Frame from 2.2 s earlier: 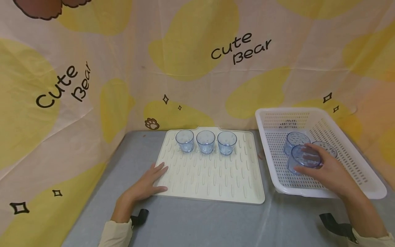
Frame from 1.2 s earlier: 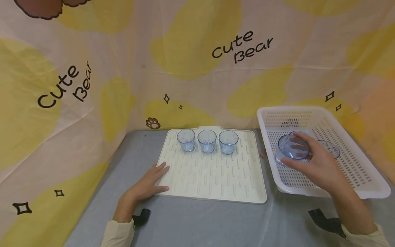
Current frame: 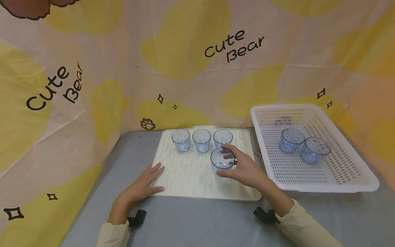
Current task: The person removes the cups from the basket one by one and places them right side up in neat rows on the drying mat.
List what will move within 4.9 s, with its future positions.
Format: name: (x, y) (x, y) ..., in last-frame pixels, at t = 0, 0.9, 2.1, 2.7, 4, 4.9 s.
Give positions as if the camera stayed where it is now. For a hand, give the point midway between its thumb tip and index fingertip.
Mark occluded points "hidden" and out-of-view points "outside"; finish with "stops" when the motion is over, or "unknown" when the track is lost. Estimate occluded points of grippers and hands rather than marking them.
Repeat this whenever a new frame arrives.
clear blue cup: (223, 161) (186, 160) (176, 161) stops
clear blue cup: (315, 150) (315, 150) (315, 150) (315, 150) (316, 150) (305, 158)
right hand: (216, 160) (181, 158) (180, 162) (216, 168) (313, 147) (305, 158)

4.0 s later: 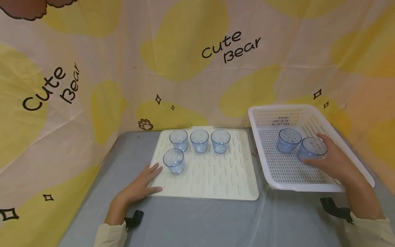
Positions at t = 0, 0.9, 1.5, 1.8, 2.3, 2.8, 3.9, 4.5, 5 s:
clear blue cup: (312, 150) (302, 158) (305, 155) (305, 154) (307, 152) (307, 151) (292, 156) (287, 159) (277, 161)
right hand: (310, 147) (302, 158) (300, 151) (300, 149) (301, 147) (302, 146) (286, 153) (280, 156) (271, 158)

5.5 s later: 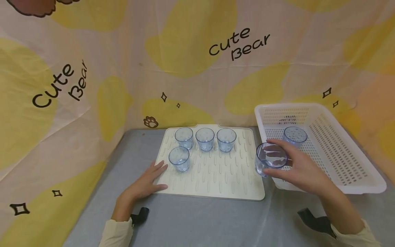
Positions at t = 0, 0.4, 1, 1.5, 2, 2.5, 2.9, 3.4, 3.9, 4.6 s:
clear blue cup: (270, 159) (254, 164) (239, 167) (230, 165) (217, 162) (208, 158) (203, 159) stops
right hand: (263, 156) (247, 161) (231, 165) (222, 164) (210, 161) (203, 156) (199, 157) (206, 151) (251, 140) (290, 130)

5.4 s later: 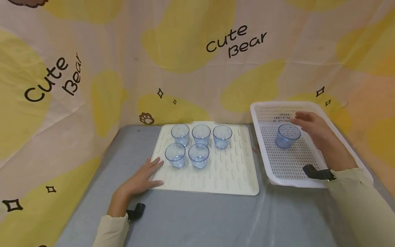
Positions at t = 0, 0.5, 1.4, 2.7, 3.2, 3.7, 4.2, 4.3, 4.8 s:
clear blue cup: (288, 136) (286, 136) (288, 134) (288, 123) (292, 121) (295, 123) (293, 126) (292, 127) (290, 134)

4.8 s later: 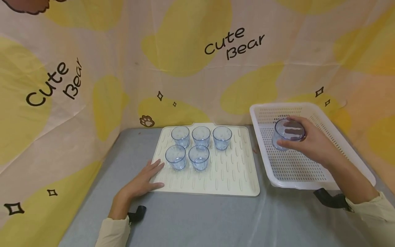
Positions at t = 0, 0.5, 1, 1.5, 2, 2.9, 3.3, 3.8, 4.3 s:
clear blue cup: (288, 134) (282, 138) (271, 144) (257, 151) (247, 162) (234, 169) (230, 164) (225, 158) (224, 157)
right hand: (281, 130) (275, 134) (263, 141) (250, 150) (238, 161) (226, 167) (223, 162) (220, 156) (219, 155)

